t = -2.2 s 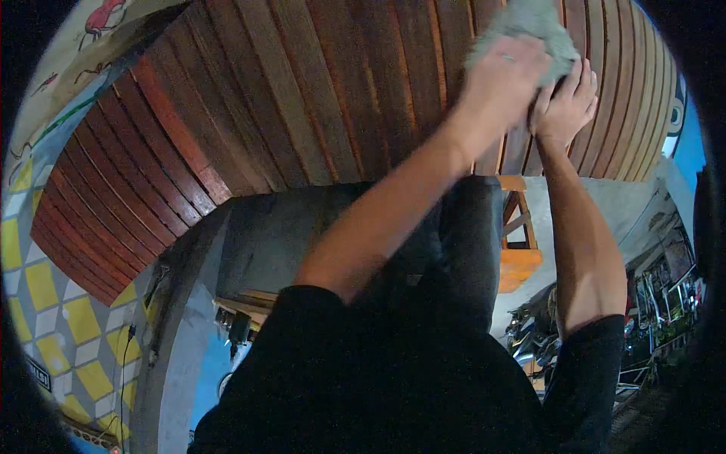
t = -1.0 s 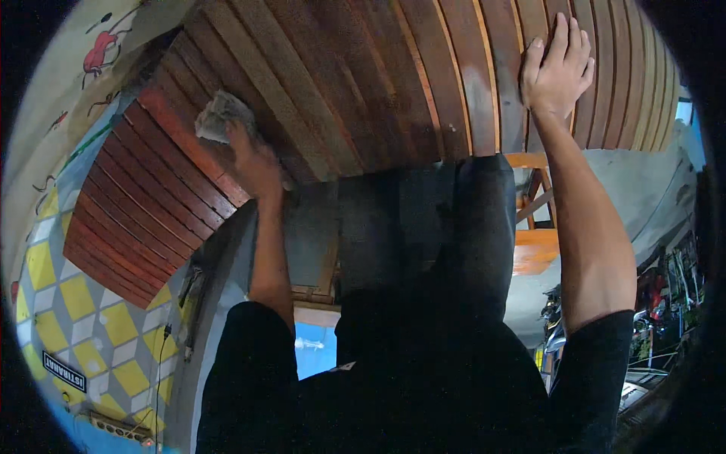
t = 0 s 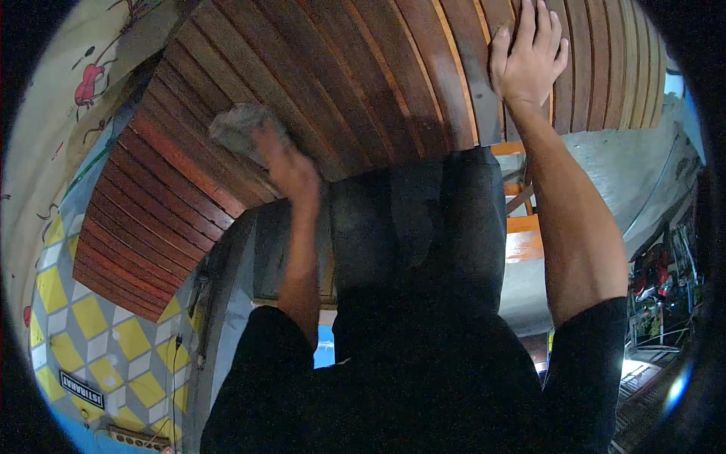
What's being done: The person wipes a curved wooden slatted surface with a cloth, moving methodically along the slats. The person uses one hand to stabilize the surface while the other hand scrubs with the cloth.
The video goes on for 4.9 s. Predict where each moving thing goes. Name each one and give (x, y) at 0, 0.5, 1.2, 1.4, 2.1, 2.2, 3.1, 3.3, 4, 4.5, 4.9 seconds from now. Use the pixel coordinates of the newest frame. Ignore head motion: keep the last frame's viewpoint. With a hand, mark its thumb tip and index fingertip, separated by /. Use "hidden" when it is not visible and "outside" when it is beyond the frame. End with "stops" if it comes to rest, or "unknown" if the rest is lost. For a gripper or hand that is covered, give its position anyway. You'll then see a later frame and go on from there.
grey-green cloth: (246, 131) (394, 102) (470, 125) (332, 129) (491, 124) (443, 122) (315, 156) (373, 155) (327, 142) (245, 147) (239, 150)
left hand: (287, 150)/(273, 123) (399, 151)/(415, 124) (464, 161)/(479, 137) (354, 169)/(348, 143) (503, 169)/(514, 142) (450, 171)/(457, 142) (344, 187)/(334, 164) (386, 185)/(383, 162) (359, 169)/(356, 142) (270, 173)/(257, 154) (268, 168)/(253, 151)

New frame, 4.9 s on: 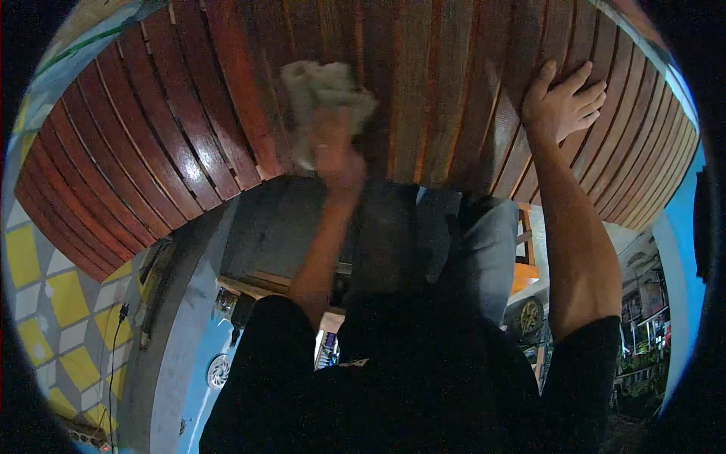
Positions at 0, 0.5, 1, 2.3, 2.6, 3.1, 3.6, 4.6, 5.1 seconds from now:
grey-green cloth: (324, 102) (433, 103) (364, 83) (413, 53) (251, 72) (537, 51) outside outside outside
left hand: (347, 139)/(346, 113) (418, 143)/(428, 115) (389, 127)/(395, 100) (376, 105)/(394, 81) (275, 98)/(255, 75) (552, 84)/(570, 67) outside outside outside

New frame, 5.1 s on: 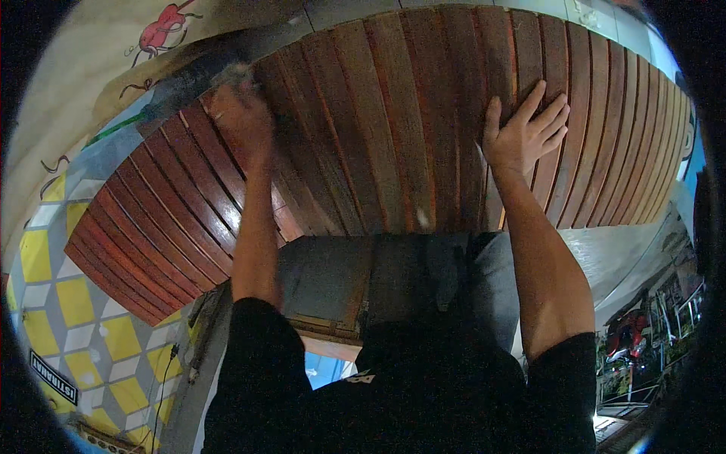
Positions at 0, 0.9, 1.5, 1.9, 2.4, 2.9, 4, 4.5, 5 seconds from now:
grey-green cloth: (236, 82) (238, 111) (476, 80) (232, 99) (508, 89) (248, 142) (288, 157) (456, 170) (320, 184)
left hand: (255, 86)/(239, 73) (252, 106)/(239, 106) (489, 97)/(490, 82) (241, 99)/(231, 101) (521, 101)/(515, 83) (264, 150)/(253, 140) (303, 166)/(297, 163) (461, 189)/(454, 177) (336, 188)/(323, 184)
right hand: (493, 98)/(542, 81) (493, 95)/(541, 78) (497, 96)/(543, 77) (497, 94)/(542, 77) (512, 94)/(548, 79) (511, 94)/(545, 77) unknown

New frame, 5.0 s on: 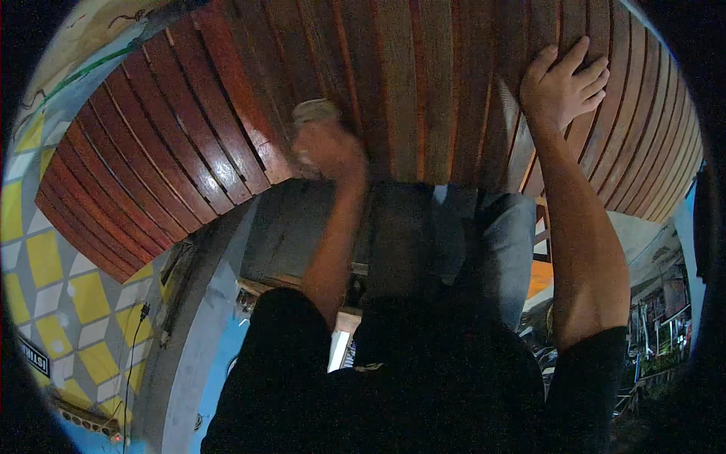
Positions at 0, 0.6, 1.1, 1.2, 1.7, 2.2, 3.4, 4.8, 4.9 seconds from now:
grey-green cloth: (315, 120) (362, 130) (436, 144) (491, 158) (278, 164) (506, 170) (667, 209) (609, 136) (608, 134)
left hand: (334, 126)/(319, 121) (366, 146)/(360, 140) (447, 164)/(442, 155) (499, 176)/(497, 167) (293, 173)/(280, 168) (525, 192)/(519, 174) (670, 196)/(667, 187) outside outside
right hand: (547, 40)/(584, 31) (549, 42)/(586, 33) (549, 42)/(583, 33) (546, 43)/(582, 33) (547, 42)/(583, 33) (544, 49)/(581, 38) (665, 220)/(668, 215) (614, 123)/(624, 118) (614, 122)/(624, 116)

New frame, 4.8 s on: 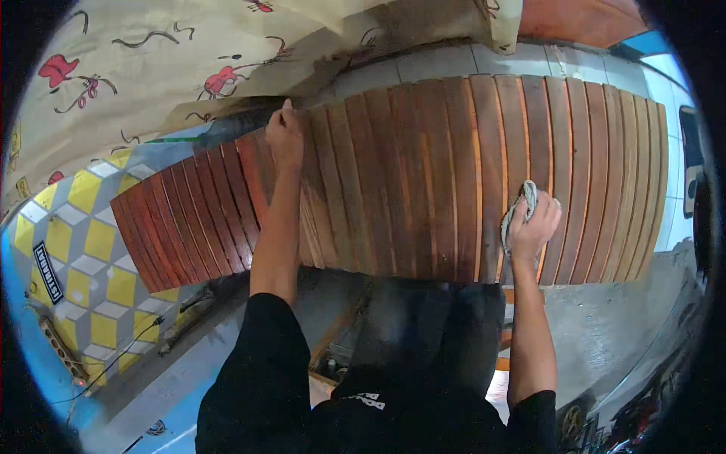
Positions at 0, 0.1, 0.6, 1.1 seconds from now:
left hand: (297, 103)/(294, 106) (299, 115)/(294, 113) (301, 111)/(296, 108) (314, 115)/(313, 113)

